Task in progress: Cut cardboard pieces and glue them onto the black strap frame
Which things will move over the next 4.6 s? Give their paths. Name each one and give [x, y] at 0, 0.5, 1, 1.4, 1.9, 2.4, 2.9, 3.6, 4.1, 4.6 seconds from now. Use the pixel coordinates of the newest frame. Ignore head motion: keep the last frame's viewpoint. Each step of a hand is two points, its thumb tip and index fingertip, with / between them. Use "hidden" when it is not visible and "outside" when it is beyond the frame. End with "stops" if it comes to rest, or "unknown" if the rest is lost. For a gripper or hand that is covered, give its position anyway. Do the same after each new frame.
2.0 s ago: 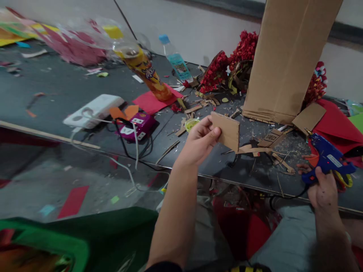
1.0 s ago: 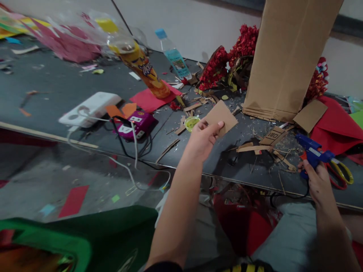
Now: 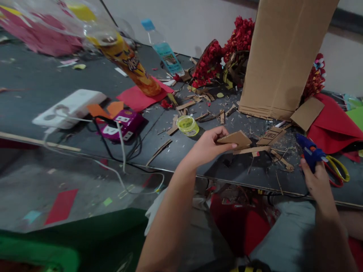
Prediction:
blue hot glue gun: [310, 151] [326, 150] [334, 169] [337, 170] [330, 172] stops
black strap frame with cardboard strips: [261, 146] [261, 146] [261, 146] [261, 146] [262, 146] [263, 142] [264, 142] [266, 141] stops
left hand: [238, 146]/[225, 142] [240, 147]/[226, 143] [238, 147]/[227, 145] [239, 147]/[229, 143] [238, 146]/[235, 139] [237, 146]/[238, 142] stops
right hand: [302, 160]/[303, 154] [322, 161]/[324, 151] [333, 177]/[341, 169] [333, 172]/[341, 167] [244, 163]/[249, 148] [243, 165]/[249, 148] [246, 164]/[252, 149] [249, 162]/[255, 148] [251, 160]/[255, 149] [250, 159]/[253, 146]

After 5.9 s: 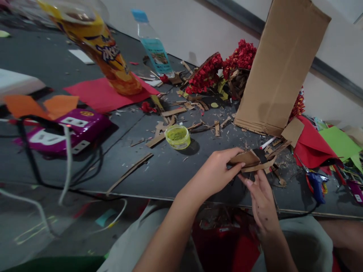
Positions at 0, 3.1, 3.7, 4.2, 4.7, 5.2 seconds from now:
small rectangular cardboard piece: [245, 159] [257, 153] [264, 148] [257, 142] [249, 138] [254, 140]
blue hot glue gun: [316, 186] [316, 186] [317, 182] [327, 153] [303, 135] [311, 139]
left hand: [242, 163]/[248, 161] [267, 156]/[251, 142] [276, 149]/[257, 139] [272, 149]/[248, 136] [263, 142]/[244, 131] [263, 143]/[249, 134]
right hand: [248, 179]/[251, 159] [331, 217]/[322, 205] [311, 189]/[314, 185] [311, 163]/[312, 155] [292, 142]/[294, 137] [309, 183]/[311, 180]

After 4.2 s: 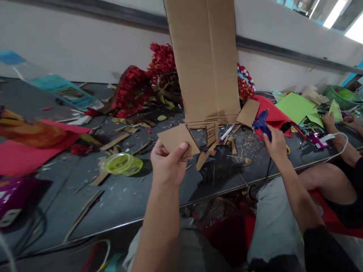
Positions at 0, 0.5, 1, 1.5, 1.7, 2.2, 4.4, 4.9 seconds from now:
small rectangular cardboard piece: [179, 141] [174, 140] [185, 139] [186, 136] [183, 136] [183, 136] [211, 143] [217, 145]
blue hot glue gun: [262, 123] [246, 113] [244, 117] stops
red and yellow scissors: [286, 148] [286, 148] [275, 146] [282, 156] [281, 154] [287, 152] hidden hidden
left hand: [190, 143]/[174, 138] [185, 139]/[171, 135] [191, 139]/[180, 135] [189, 138]/[180, 132] [189, 137]/[180, 132] [190, 139]/[181, 133] [221, 148]/[211, 140] [225, 151]/[217, 142]
right hand: [264, 134]/[266, 126] [252, 121]/[253, 115] [278, 150]/[280, 147] [292, 151]/[294, 153] [283, 156]/[285, 156] [288, 159]/[293, 155] unknown

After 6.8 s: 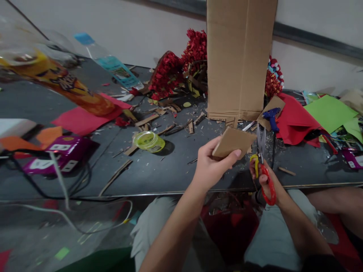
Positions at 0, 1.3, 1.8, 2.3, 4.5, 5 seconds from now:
red and yellow scissors: [261, 163] [253, 170] [254, 169] [253, 170] hidden [255, 168]
left hand: [240, 151]/[233, 147] [232, 145]/[227, 145] [232, 146]/[227, 146] [231, 146]/[224, 148] [242, 150]/[235, 149] [233, 148]/[226, 145]
right hand: [255, 172]/[249, 164] [245, 174]/[243, 171] [246, 182]/[244, 173] [245, 181]/[244, 178] unknown

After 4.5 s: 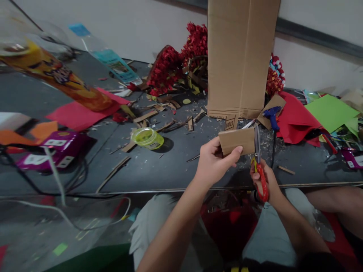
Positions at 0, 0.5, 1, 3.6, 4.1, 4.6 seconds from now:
small rectangular cardboard piece: [237, 142] [228, 142] [230, 141] [241, 146] [242, 148] [236, 139]
left hand: [243, 148]/[235, 147] [234, 146]/[226, 143] [234, 145]/[228, 139] [246, 148]/[239, 150] [245, 151]/[240, 151] [238, 146]/[232, 141]

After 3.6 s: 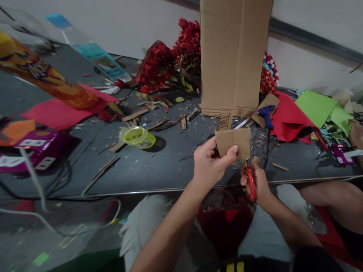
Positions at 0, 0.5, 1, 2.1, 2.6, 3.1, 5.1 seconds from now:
small rectangular cardboard piece: [234, 144] [235, 146] [229, 136] [224, 140] [225, 142] [221, 139] [219, 135]
red and yellow scissors: [248, 171] [249, 170] [255, 162] [257, 158] [258, 161] [248, 167] hidden
left hand: [239, 145]/[232, 147] [238, 149]/[234, 149] [231, 143]/[225, 139] [229, 143]/[222, 140] [230, 145]/[225, 142] [227, 144]/[222, 140] [227, 139]/[220, 141]
right hand: [240, 176]/[237, 171] [242, 176]/[240, 173] [244, 168]/[242, 164] [263, 164]/[246, 168] [271, 168]/[245, 174] [241, 181]/[240, 174] unknown

